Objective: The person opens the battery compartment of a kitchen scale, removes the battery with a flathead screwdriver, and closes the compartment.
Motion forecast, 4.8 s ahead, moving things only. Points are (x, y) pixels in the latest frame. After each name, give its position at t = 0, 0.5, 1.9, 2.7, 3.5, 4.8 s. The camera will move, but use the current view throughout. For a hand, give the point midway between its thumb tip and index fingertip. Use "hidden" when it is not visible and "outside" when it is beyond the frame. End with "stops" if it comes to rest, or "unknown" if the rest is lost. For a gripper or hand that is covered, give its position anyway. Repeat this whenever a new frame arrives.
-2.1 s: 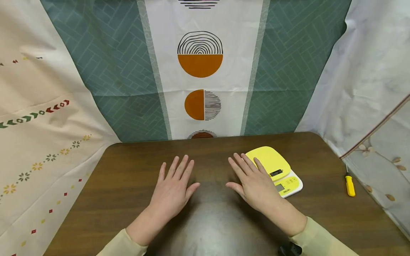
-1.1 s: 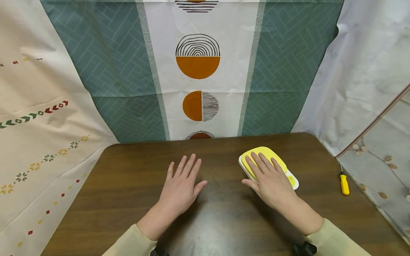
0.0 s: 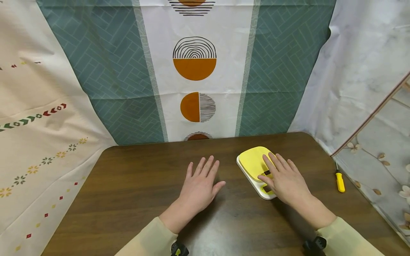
yellow and white kitchen scale: (264, 171) (264, 171) (264, 171) (264, 171) (264, 173) (231, 176)
right hand: (260, 167) (265, 166) (271, 167) (275, 165) (276, 163) (246, 168)

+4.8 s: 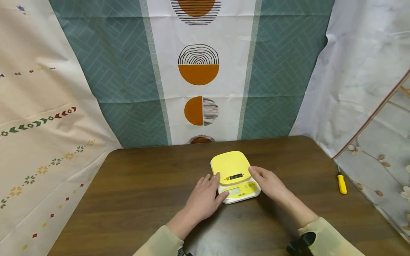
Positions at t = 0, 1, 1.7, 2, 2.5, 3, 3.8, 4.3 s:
yellow and white kitchen scale: (234, 176) (221, 175) (219, 177) (219, 176) (221, 177) (221, 174) (219, 168) (217, 169)
left hand: (222, 184) (208, 179) (206, 177) (206, 177) (205, 173) (204, 169) (197, 164) (195, 163)
right hand: (248, 168) (236, 170) (234, 172) (234, 171) (236, 170) (235, 169) (235, 162) (233, 163)

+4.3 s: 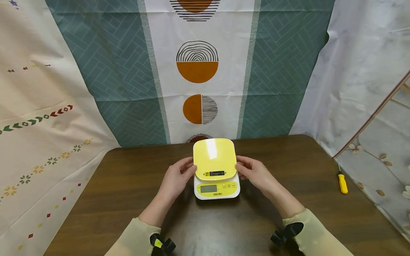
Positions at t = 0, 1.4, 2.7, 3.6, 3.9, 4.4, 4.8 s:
yellow and white kitchen scale: (216, 169) (217, 158) (217, 169) (217, 170) (218, 173) (217, 177) (217, 178)
left hand: (194, 163) (194, 163) (194, 170) (195, 174) (196, 178) (196, 183) (196, 185)
right hand: (232, 162) (234, 157) (234, 164) (234, 167) (235, 169) (233, 176) (232, 178)

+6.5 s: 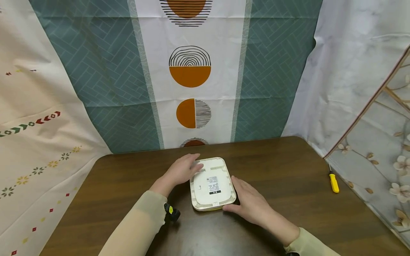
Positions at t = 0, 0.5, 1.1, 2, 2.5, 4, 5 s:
left hand: (199, 161) (199, 163) (189, 169) (186, 185) (185, 189) (189, 185) (192, 189)
right hand: (226, 192) (228, 192) (233, 188) (235, 193) (229, 182) (225, 178) (215, 188)

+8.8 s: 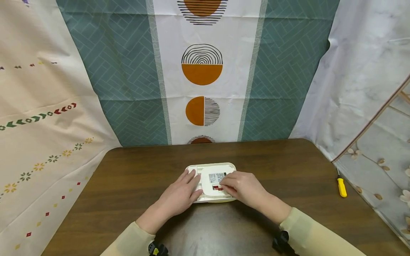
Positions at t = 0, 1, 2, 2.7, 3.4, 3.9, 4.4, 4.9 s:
small white battery cover: (218, 183) (219, 179) (247, 162) (265, 158) (275, 156) (279, 158) stops
right hand: (220, 187) (223, 182) (252, 163) (270, 160) (281, 159) (285, 161) (284, 164) (284, 166)

